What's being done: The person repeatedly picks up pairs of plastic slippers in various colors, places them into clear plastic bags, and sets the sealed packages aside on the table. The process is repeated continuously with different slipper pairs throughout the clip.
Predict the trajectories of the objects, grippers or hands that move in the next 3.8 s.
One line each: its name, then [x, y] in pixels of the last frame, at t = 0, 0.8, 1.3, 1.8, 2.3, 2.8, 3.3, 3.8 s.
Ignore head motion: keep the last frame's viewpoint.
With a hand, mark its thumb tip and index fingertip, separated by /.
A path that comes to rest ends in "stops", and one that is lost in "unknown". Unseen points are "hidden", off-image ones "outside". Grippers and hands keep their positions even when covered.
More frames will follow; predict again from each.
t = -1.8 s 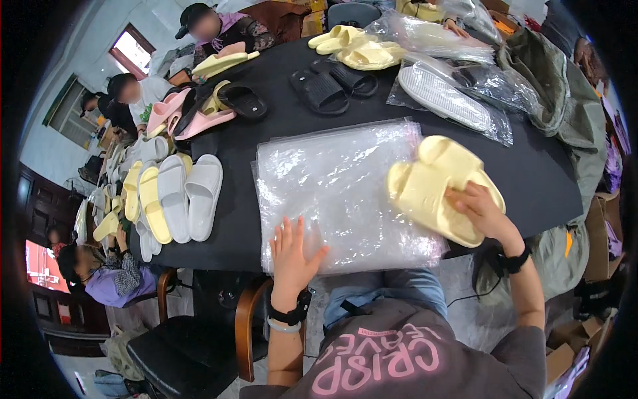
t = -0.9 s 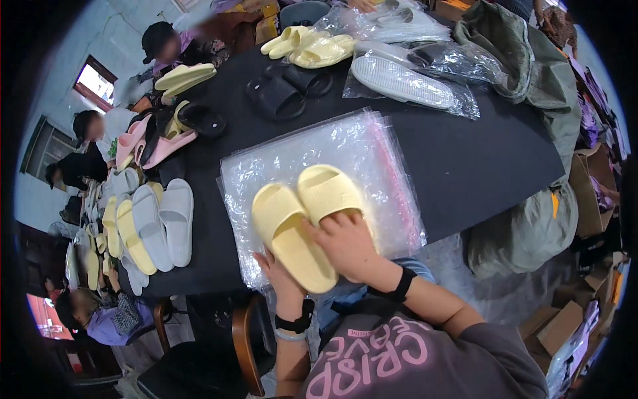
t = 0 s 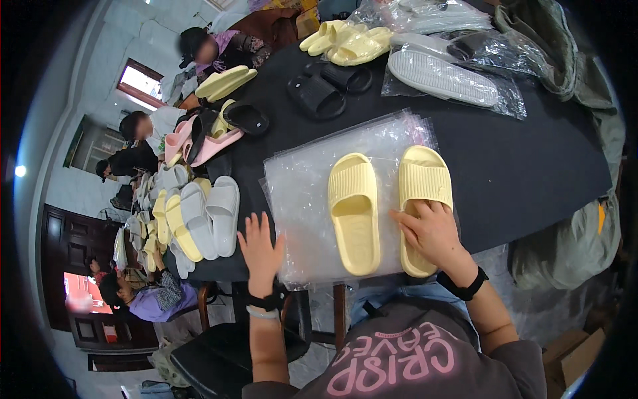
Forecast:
pair of yellow slippers: [391, 209] [391, 209] [373, 197] [371, 201] [372, 198] [293, 208] [229, 212] [216, 216]
left hand: [283, 234]/[264, 213] [297, 215]/[288, 190] [305, 236]/[291, 211] [301, 238]/[291, 217] [382, 238]/[374, 206] [303, 220]/[289, 205] [258, 219]/[234, 207] [239, 222]/[221, 214]
right hand: [405, 227]/[396, 213] [407, 225]/[398, 211] [367, 225]/[364, 201] [419, 249]/[433, 209] [416, 252]/[436, 209] [411, 259]/[426, 215] [413, 258]/[427, 215] [419, 256]/[433, 214]

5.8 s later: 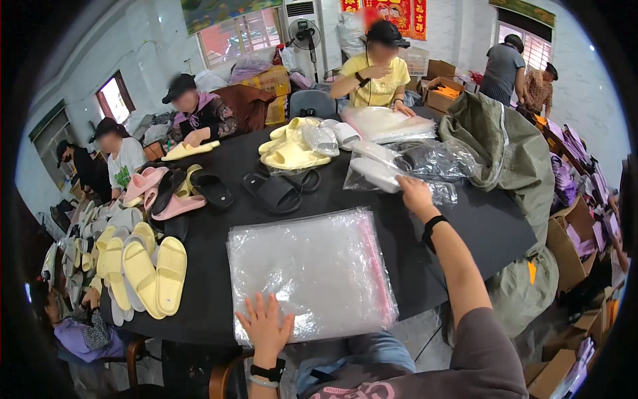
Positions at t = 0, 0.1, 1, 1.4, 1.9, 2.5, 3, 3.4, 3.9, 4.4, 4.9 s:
pair of light gray slippers: [384, 168] [380, 166] [308, 278] [313, 279] [302, 290] stops
clear plastic bag: [394, 175] [387, 168] [308, 273] [313, 279] [313, 285] [314, 281] [313, 283] [313, 283] [311, 285] stops
right hand: [404, 193]/[396, 179] [410, 183]/[405, 170] [316, 226]/[307, 210] [397, 274]/[394, 261] [382, 340]/[392, 335] [382, 324]/[383, 297] [385, 319]/[388, 311] [392, 317]/[394, 314] [394, 320]/[395, 317] [374, 306]/[359, 293] [311, 301]/[300, 294]

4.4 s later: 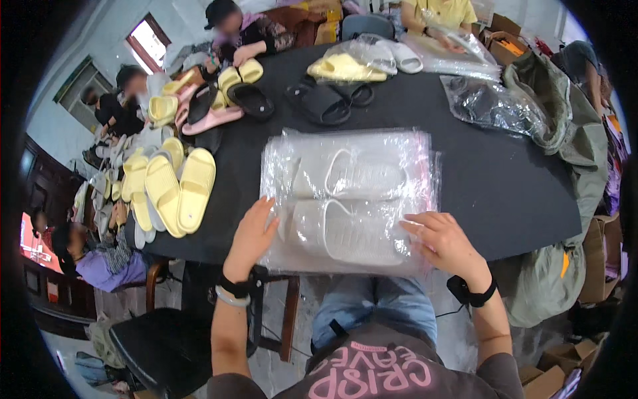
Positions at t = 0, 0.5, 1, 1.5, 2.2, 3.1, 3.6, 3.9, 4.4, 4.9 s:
pair of light gray slippers: [349, 204] [344, 206] [402, 198] [482, 175] [379, 215] [377, 213] [380, 212] [353, 209] [202, 178] [199, 178]
left hand: [276, 220]/[271, 201] [269, 230]/[262, 217] [267, 231]/[273, 222] [272, 243]/[273, 230] [253, 225]/[251, 201] [303, 185]/[300, 163] [394, 228]/[394, 197] [365, 216]/[354, 196] [210, 186]/[204, 172] [231, 195]/[210, 173]
right hand: [420, 245]/[406, 225] [350, 225]/[339, 215] [415, 215]/[408, 208] [505, 214]/[506, 201] [414, 246]/[416, 220] [418, 252]/[433, 214] [430, 248]/[436, 216] [416, 253]/[426, 219] [406, 252]/[410, 227] [406, 254]/[411, 229]

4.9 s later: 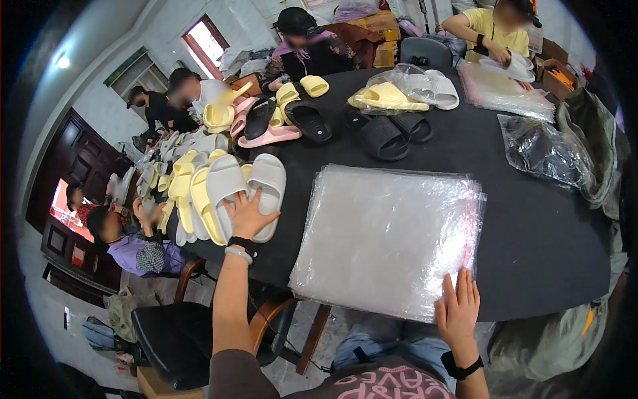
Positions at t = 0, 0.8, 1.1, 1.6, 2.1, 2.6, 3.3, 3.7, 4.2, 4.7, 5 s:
pair of light gray slippers: [246, 195] [252, 186] [260, 198] stops
pair of black slippers: [546, 152] [546, 152] [546, 152] [546, 152] [546, 152] [539, 152] [506, 86] [390, 243] [394, 237] [393, 243] [392, 242]
clear plastic bag: [544, 152] [544, 152] [544, 152] [544, 152] [544, 152] [536, 151] [502, 82] [395, 245] [399, 246] stops
left hand: [277, 216]/[258, 190] [264, 216]/[256, 197] [310, 259]/[299, 234] [329, 276]/[317, 246] [386, 282]/[370, 253] [382, 283]/[370, 252] [386, 284]/[366, 250] [394, 294]/[381, 269] [398, 290]/[380, 266] [293, 285]/[294, 278] [302, 273]/[299, 259]
right hand: [440, 301]/[449, 277] [440, 304]/[453, 275] [463, 278]/[478, 246] [442, 273]/[459, 244] [491, 231]/[499, 200] [542, 176]/[541, 155] [528, 120]/[530, 113] [395, 295]/[384, 273] [461, 297]/[487, 264] [462, 300]/[489, 266] [470, 301]/[491, 267]

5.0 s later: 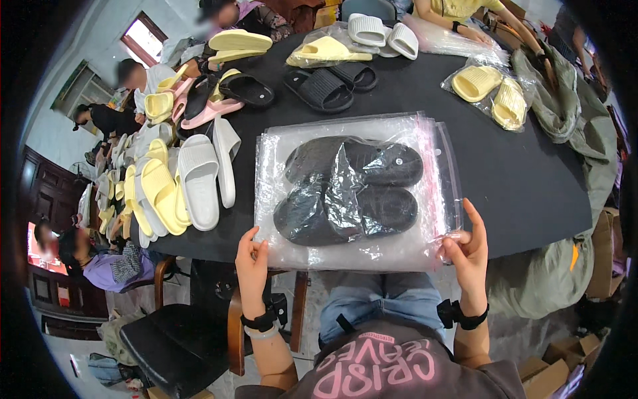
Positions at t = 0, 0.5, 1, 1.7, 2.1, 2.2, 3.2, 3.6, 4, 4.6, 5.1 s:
pair of black slippers: [347, 190] [345, 192] [350, 190] [437, 203] [532, 196] [457, 199] [353, 204] stops
clear plastic bag: [357, 195] [359, 197] [359, 194] [355, 198] [357, 195] [337, 198] [357, 198] [353, 198] [343, 193] [348, 194] [351, 191]
left hand: [264, 243]/[258, 229] [262, 236]/[249, 215] [301, 214]/[290, 193] [310, 223]/[286, 202] [303, 220]/[282, 198] [303, 221]/[282, 199] [274, 205]/[261, 184] [275, 180]/[273, 182] [257, 183]/[248, 175] [264, 190]/[256, 177] [339, 238]/[313, 210]
right hand: [446, 242]/[462, 204] [470, 235]/[458, 218] [358, 216]/[341, 206] [459, 230]/[447, 215] [538, 229]/[541, 213] [489, 246]/[496, 213] [421, 238]/[422, 213] [434, 241]/[445, 210] [423, 234]/[442, 200] [438, 219]/[450, 189] [447, 220]/[444, 195]

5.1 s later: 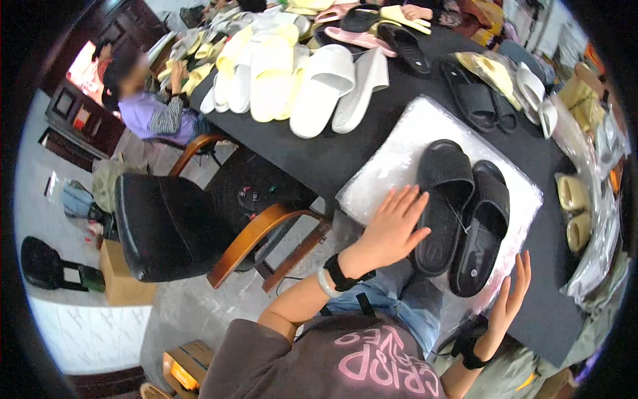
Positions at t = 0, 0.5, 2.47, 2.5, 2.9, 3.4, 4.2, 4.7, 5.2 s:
pair of black slippers: [461, 214] [460, 204] [292, 31] [299, 32] [309, 30] stops
light gray slippers in clear bag: [596, 244] [596, 244] [596, 244] [596, 244] [596, 244] [596, 244] [581, 265] [533, 233] [470, 198]
left hand: [426, 231]/[423, 192] [467, 253]/[470, 223] [304, 43]/[308, 31] [310, 46]/[313, 34] [394, 196]/[400, 163] [382, 195]/[388, 165] [413, 230]/[420, 198] [423, 238]/[428, 207] [427, 245]/[434, 213]
right hand: [509, 277]/[518, 257] [487, 265]/[490, 247] [474, 263]/[488, 243] [474, 264]/[488, 243] [460, 263]/[481, 239] [453, 261]/[470, 237] [577, 253]/[584, 254] [589, 209]/[586, 192] [517, 230]/[537, 207]

